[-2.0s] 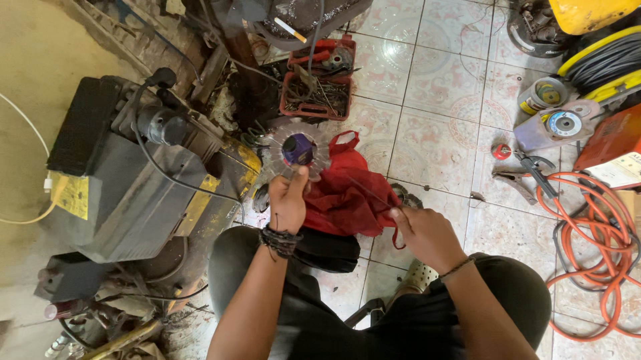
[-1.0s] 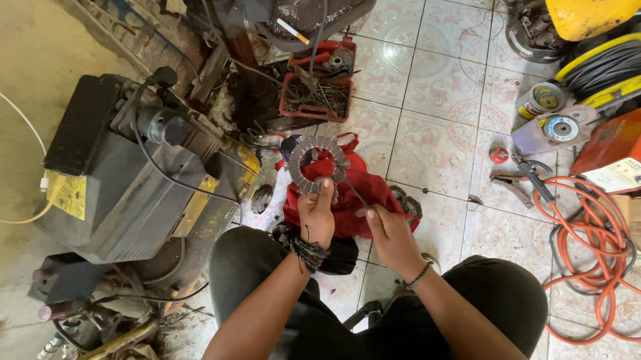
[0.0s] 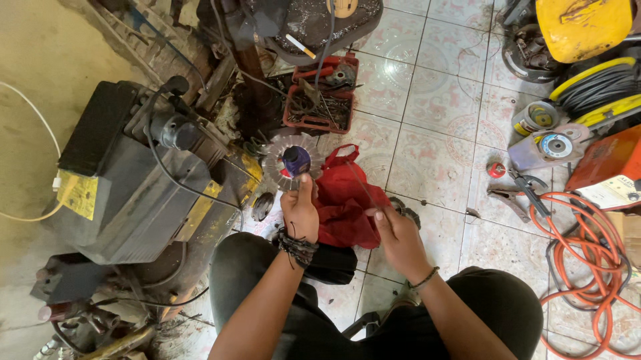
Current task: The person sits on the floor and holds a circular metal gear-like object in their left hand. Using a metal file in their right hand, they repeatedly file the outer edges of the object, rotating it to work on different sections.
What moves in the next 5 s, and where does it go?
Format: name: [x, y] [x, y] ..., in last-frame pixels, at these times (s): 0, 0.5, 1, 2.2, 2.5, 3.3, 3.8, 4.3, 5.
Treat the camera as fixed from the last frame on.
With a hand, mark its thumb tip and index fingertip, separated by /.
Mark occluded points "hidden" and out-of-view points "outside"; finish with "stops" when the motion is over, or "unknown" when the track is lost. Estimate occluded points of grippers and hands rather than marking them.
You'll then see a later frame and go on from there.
toothed metal clutch ring: [292, 162] [364, 195] [351, 191] [330, 182] [330, 183] [323, 181] [324, 182] [317, 180] [318, 179]
thin flat metal file blade: [372, 203] [400, 208] [389, 195] [367, 199] stops
left hand: [306, 182]/[316, 205] [373, 212]/[371, 223] [360, 203]/[362, 204] [341, 193]/[343, 191] [340, 192]/[342, 191] [335, 190]/[335, 189] [336, 191]/[335, 193] [329, 188]/[329, 189] [330, 188]/[331, 188]
right hand: [380, 208]/[372, 226] [389, 203]/[386, 215] [390, 206]/[384, 186] [382, 226]/[364, 197] stops

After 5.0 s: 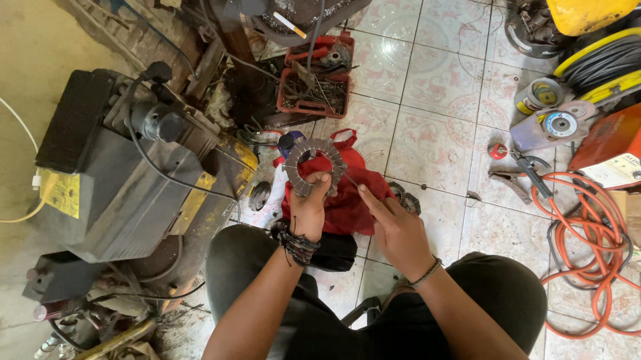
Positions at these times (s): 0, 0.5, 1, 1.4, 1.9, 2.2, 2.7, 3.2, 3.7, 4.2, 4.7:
toothed metal clutch ring: [314, 167] [322, 170] [326, 171] [325, 171] [325, 171] [331, 175] [326, 173] [318, 171] [321, 173] [314, 170] [323, 173]
left hand: [328, 176]/[328, 177] [336, 178]/[334, 182] [340, 180]/[339, 181] [338, 179]/[339, 181] [337, 181]/[338, 180] [343, 185]/[343, 183] [342, 181]/[339, 182] [331, 179]/[330, 183] [333, 182]/[330, 185] [327, 177]/[329, 181] [334, 181]/[333, 184]

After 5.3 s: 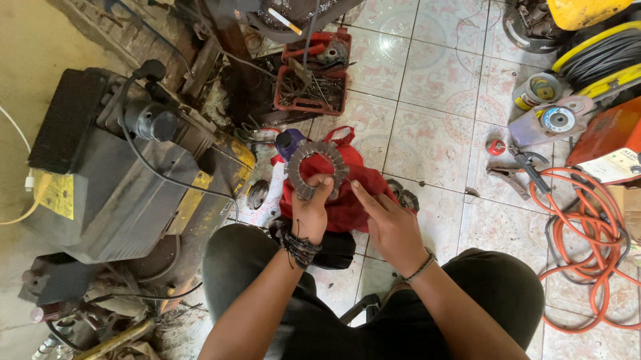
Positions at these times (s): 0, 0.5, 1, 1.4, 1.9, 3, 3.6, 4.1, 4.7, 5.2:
toothed metal clutch ring: [317, 170] [315, 169] [314, 171] [311, 174] [312, 172] [299, 164] [299, 165] [310, 168] [323, 177] [320, 176]
left hand: [330, 177]/[330, 178] [326, 177]/[327, 181] [325, 179]/[326, 184] [325, 180]/[326, 183] [325, 179]/[328, 185] [310, 178]/[312, 179] [307, 181]/[309, 180] [323, 175]/[323, 177] [337, 182]/[339, 194] [336, 183]/[335, 192]

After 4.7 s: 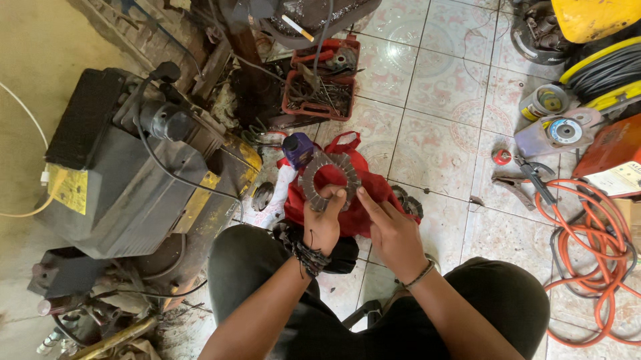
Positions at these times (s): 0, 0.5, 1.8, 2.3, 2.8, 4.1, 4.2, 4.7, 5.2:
toothed metal clutch ring: [330, 181] [327, 180] [320, 177] [326, 179] [300, 166] [329, 170] [331, 169] stops
thin flat metal file blade: [361, 192] [361, 193] [358, 192] [358, 191] [361, 194] [370, 187] [373, 186] [373, 183] [368, 185]
left hand: [344, 186]/[346, 198] [343, 187]/[341, 196] [332, 184]/[334, 188] [340, 186]/[341, 193] [314, 169]/[316, 173] [341, 181]/[342, 183] [340, 181]/[342, 182] [345, 180]/[346, 181] [346, 179]/[347, 183]
right hand: [379, 218]/[358, 190] [378, 217]/[357, 191] [378, 217]/[355, 191] [377, 216]/[356, 190] [383, 221]/[361, 194] [390, 213]/[370, 188] [390, 213]/[371, 186] [390, 213]/[373, 181] [384, 215]/[368, 184]

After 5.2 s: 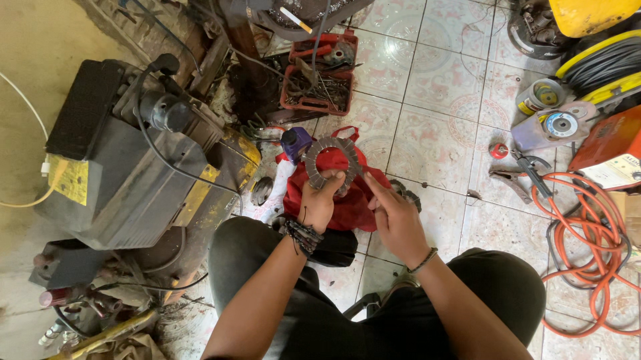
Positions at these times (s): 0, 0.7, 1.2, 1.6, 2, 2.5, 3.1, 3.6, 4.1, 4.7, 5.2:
toothed metal clutch ring: [333, 165] [322, 162] [320, 162] [314, 160] [311, 160] [314, 160] [315, 161] stops
left hand: [345, 171]/[346, 176] [334, 168]/[333, 170] [331, 170]/[332, 173] [326, 168]/[324, 168] [322, 165]/[322, 165] [325, 167]/[325, 168] stops

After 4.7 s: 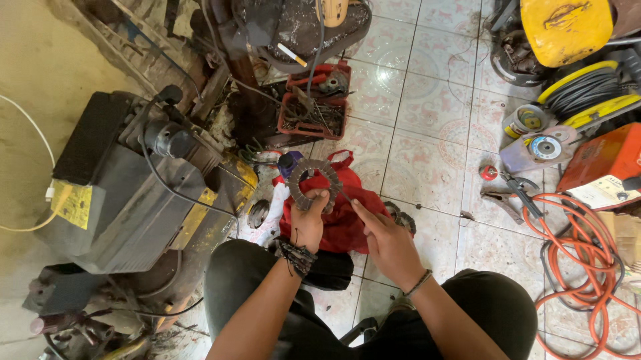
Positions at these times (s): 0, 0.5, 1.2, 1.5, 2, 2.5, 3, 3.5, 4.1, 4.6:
thin flat metal file blade: [355, 202] [355, 202] [355, 203] [354, 202] [354, 202] [368, 194] [367, 199] [356, 202] stops
left hand: [325, 191]/[325, 193] [325, 190]/[325, 191] [327, 192]/[326, 193] [326, 192]/[327, 193] [327, 192]/[327, 194] [325, 190]/[326, 191] [326, 190]/[326, 191] [326, 189]/[328, 191] [323, 189]/[323, 190] [338, 195]/[338, 201]
right hand: [373, 231]/[353, 202] [375, 230]/[353, 200] [374, 230]/[353, 202] [374, 231]/[353, 202] [373, 230]/[352, 202] [383, 224]/[370, 194] [378, 224]/[367, 197] [374, 228]/[355, 201] [374, 227]/[353, 200] [369, 226]/[349, 198]

